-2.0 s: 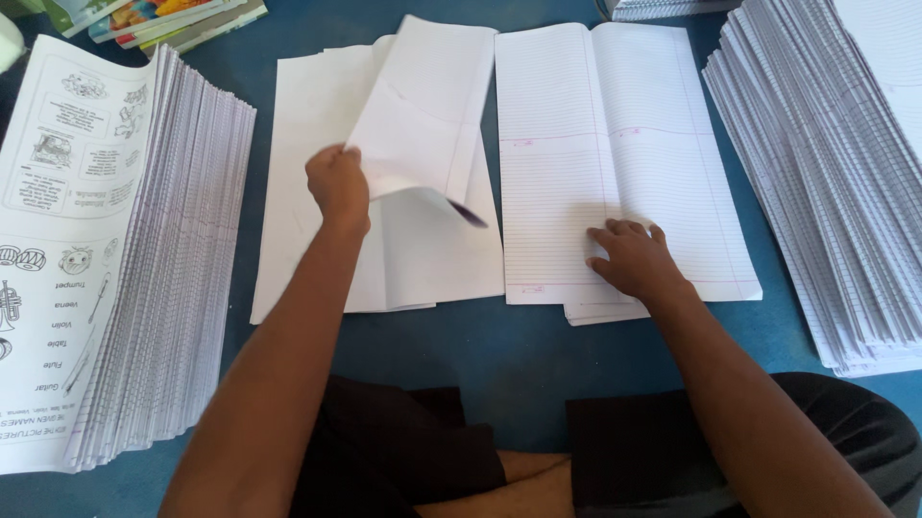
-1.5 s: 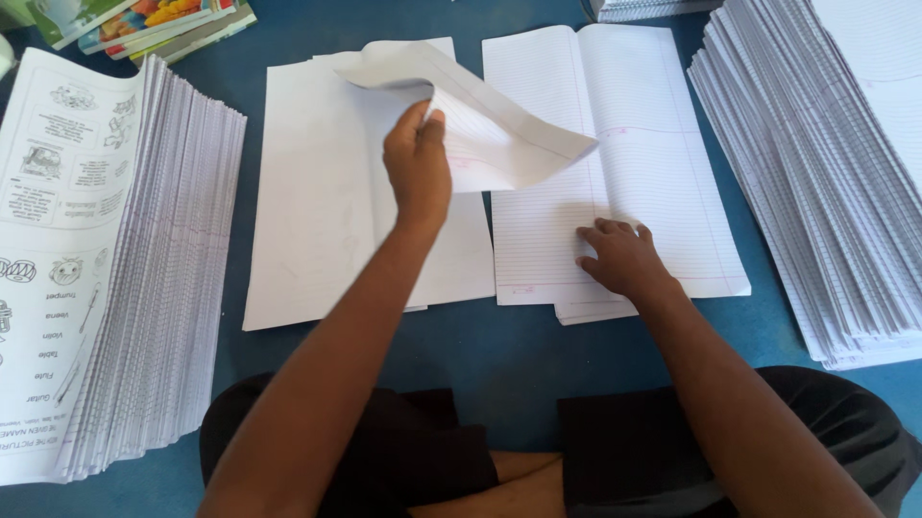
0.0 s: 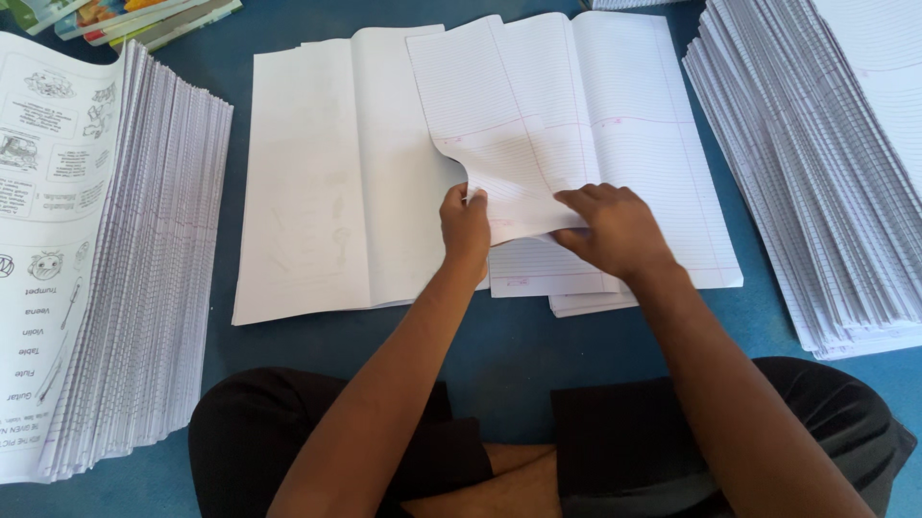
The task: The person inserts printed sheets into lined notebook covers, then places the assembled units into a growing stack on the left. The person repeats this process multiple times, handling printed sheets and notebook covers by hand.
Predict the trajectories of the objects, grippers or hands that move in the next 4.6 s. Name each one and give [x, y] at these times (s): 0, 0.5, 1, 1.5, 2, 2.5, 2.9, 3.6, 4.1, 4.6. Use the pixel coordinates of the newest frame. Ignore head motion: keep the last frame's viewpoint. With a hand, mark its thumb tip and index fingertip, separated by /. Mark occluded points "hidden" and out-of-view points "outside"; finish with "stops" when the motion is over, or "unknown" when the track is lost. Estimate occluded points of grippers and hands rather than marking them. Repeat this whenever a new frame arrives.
lined paper sheet: [493, 129] [523, 151] [591, 111] [581, 128] [586, 147] [587, 152] [592, 153] stops
left hand: [481, 189]/[482, 183] [488, 210]/[485, 222] [497, 206]/[495, 202] [492, 215]/[485, 208] [488, 223]/[482, 217] [492, 231]/[487, 231] [499, 231]/[491, 231] [494, 237]/[487, 226] [490, 232]/[480, 221] [494, 242]/[490, 236]
right hand: [556, 236]/[563, 195] [600, 184]/[599, 178] [716, 164]/[701, 163] [724, 202]/[731, 205] [725, 242]/[752, 238] [729, 241]/[759, 223] [732, 229]/[752, 210] [648, 253]/[664, 206] [625, 300]/[614, 234] [622, 298]/[612, 233]

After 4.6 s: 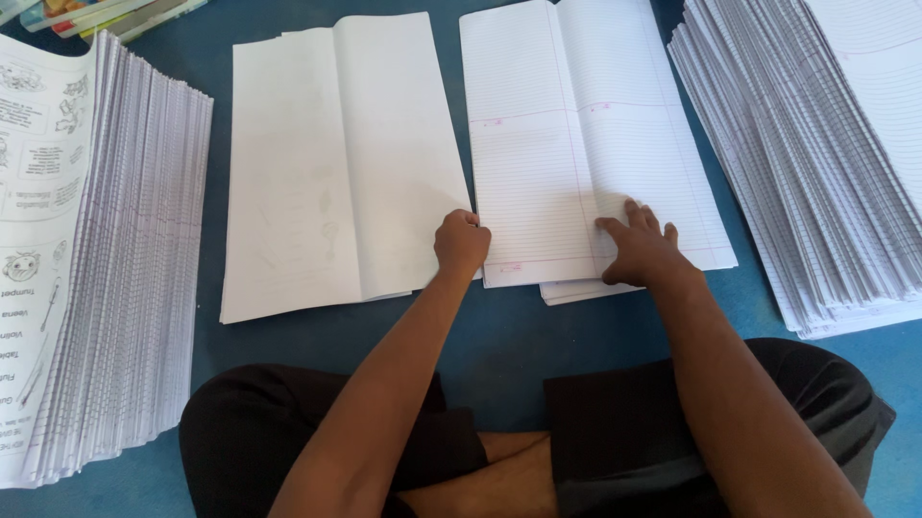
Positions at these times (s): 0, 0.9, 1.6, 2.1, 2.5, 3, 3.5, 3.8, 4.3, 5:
folded bundle of lined pages: [879, 69] [879, 69] [879, 69] [879, 69] [879, 69] [879, 69] [879, 69] [879, 69] outside [758, 17]
left hand: [482, 232]/[478, 226] [501, 231]/[487, 235] [528, 265]/[527, 250] [488, 230]/[484, 223] [491, 225]/[490, 224] [510, 214]/[499, 237] [510, 229]/[505, 236] [509, 230]/[505, 239] [495, 234]/[488, 247] [493, 235]/[479, 245]
right hand: [611, 284]/[600, 220] [619, 276]/[610, 216] [600, 258]/[608, 214] [536, 291]/[529, 250] [538, 259]/[545, 258] [535, 252]/[551, 256] [783, 112]/[858, 59] [797, 159]/[895, 151] [834, 145]/[844, 146] outside

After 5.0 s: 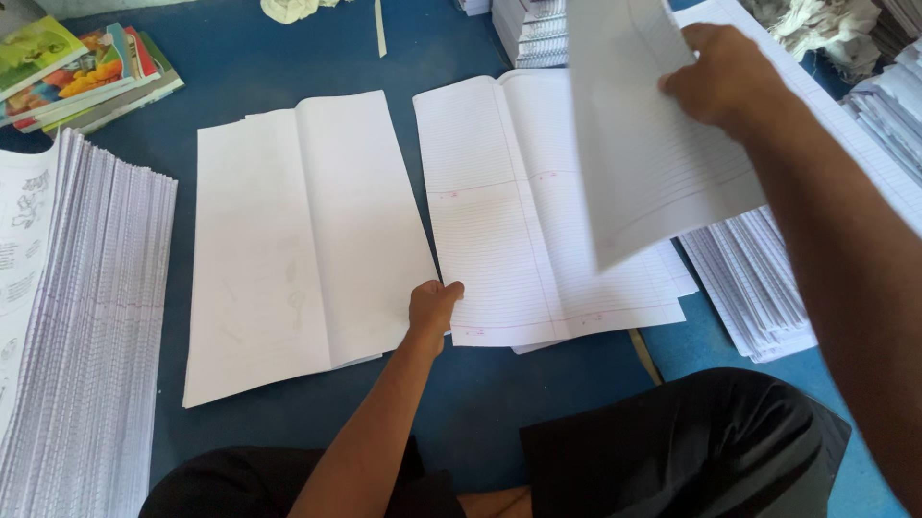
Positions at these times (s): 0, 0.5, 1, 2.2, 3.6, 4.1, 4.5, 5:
lined paper sheet: [537, 204] [501, 214] [504, 215] [557, 189] [565, 204] [549, 203] [485, 207] [388, 217]
folded bundle of lined pages: [655, 122] [587, 188] [592, 201] [613, 216] hidden hidden hidden hidden
left hand: [463, 291]/[450, 301] [454, 287]/[443, 297] [458, 283]/[454, 289] [573, 258]/[571, 266] [510, 272]/[510, 271] [448, 290]/[451, 292] [271, 317]/[272, 319] [208, 335]/[186, 336]
right hand: [667, 83]/[687, 40] [618, 195]/[618, 184] [629, 219]/[642, 208] [621, 206]/[619, 226] [605, 222]/[614, 236] [585, 226]/[590, 217] [522, 225]/[527, 216] [427, 235]/[433, 225]

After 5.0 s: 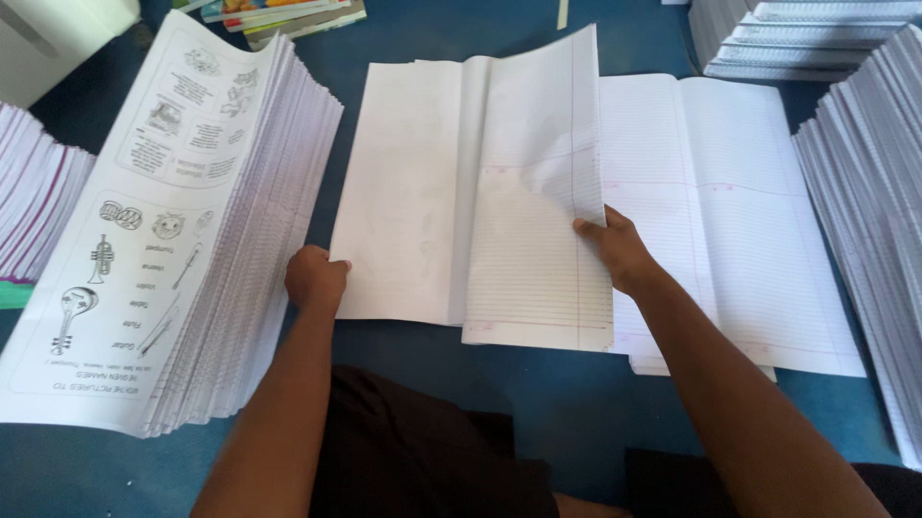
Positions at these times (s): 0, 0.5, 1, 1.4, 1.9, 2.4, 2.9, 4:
lined paper sheet: [540, 194] [536, 203] [537, 196] [521, 175] [512, 173] [554, 177] hidden hidden
printed sheet with instrument pictures: [454, 194] [447, 193] [445, 192] [433, 186] [434, 177] [498, 175] [511, 180] [517, 182]
left hand: [345, 264]/[327, 259] [333, 256]/[325, 255] [344, 250]/[335, 255] [339, 215]/[354, 232] [421, 204]/[424, 220] [427, 221]/[439, 225] [468, 263]/[459, 244] [462, 227]/[479, 235]
right hand: [578, 222]/[580, 213] [572, 228]/[578, 220] [574, 216]/[574, 208] [559, 196]/[560, 188] [547, 196]/[550, 191] [548, 203]/[545, 201] [562, 191]/[557, 207] [578, 187]/[565, 210]

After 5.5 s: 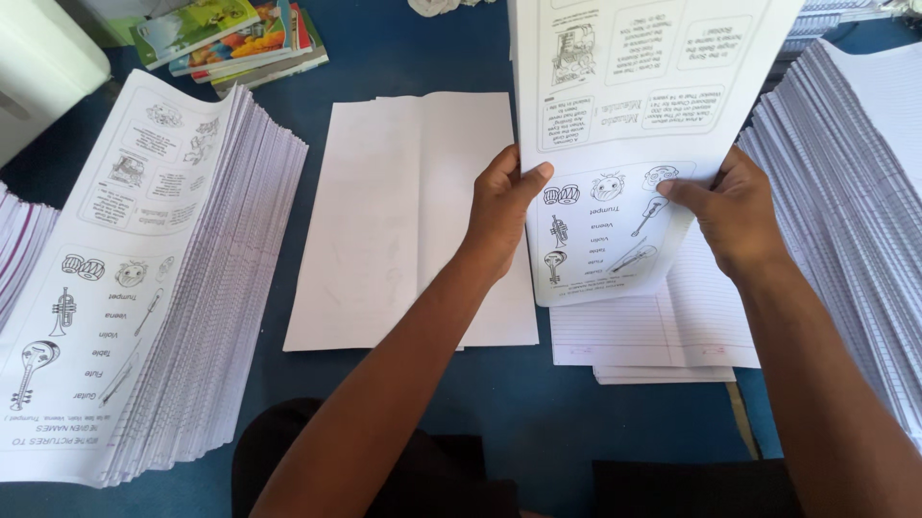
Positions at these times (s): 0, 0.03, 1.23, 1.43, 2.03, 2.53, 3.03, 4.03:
printed sheet with instrument pictures: [622, 151] [623, 151] [679, 149] [689, 128] [651, 134] [642, 158] [636, 154] [550, 114]
left hand: [549, 168]/[554, 152] [551, 169]/[557, 152] [589, 213]/[582, 184] [570, 246]/[571, 217] [553, 234]/[551, 223] [542, 226]/[548, 218] [546, 229]/[550, 225] [469, 176]/[472, 172]
right hand: [664, 188]/[668, 158] [666, 189]/[669, 159] [753, 159]/[773, 108] [755, 155]/[779, 106] [712, 160]/[727, 125] [695, 181]/[710, 135] [677, 186]/[681, 164] [587, 185]/[592, 157]

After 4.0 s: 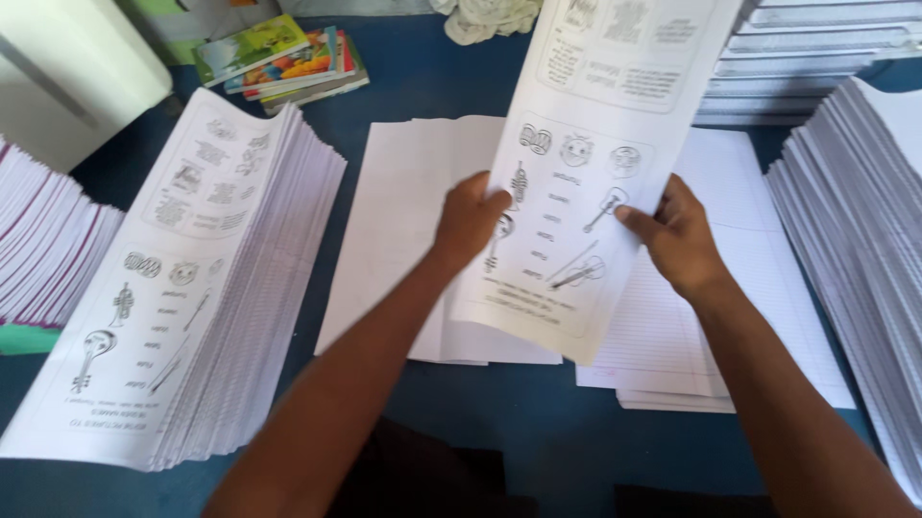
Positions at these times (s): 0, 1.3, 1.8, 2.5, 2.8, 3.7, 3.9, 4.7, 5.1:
printed sheet with instrument pictures: [583, 141] [192, 242] [203, 247] [204, 250] [182, 248] stops
lined paper sheet: [720, 252] [720, 252] [720, 252] [720, 252] [720, 252] [720, 252] [720, 252] [687, 244] [684, 248]
left hand: [505, 198]/[508, 194] [78, 303]/[86, 297] [112, 308]/[86, 287] [115, 298]/[79, 283] [217, 252]/[196, 221] [538, 319]/[527, 299] [530, 319]/[521, 304] [531, 322]/[532, 314] [598, 291]/[590, 323]
right hand: [621, 209]/[627, 183] [167, 293]/[191, 265] [193, 302]/[242, 264] [192, 282]/[256, 233] [306, 252]/[350, 228] [581, 355]/[596, 325] [600, 390]/[599, 349] [626, 353]/[637, 353] [633, 351]/[656, 356]

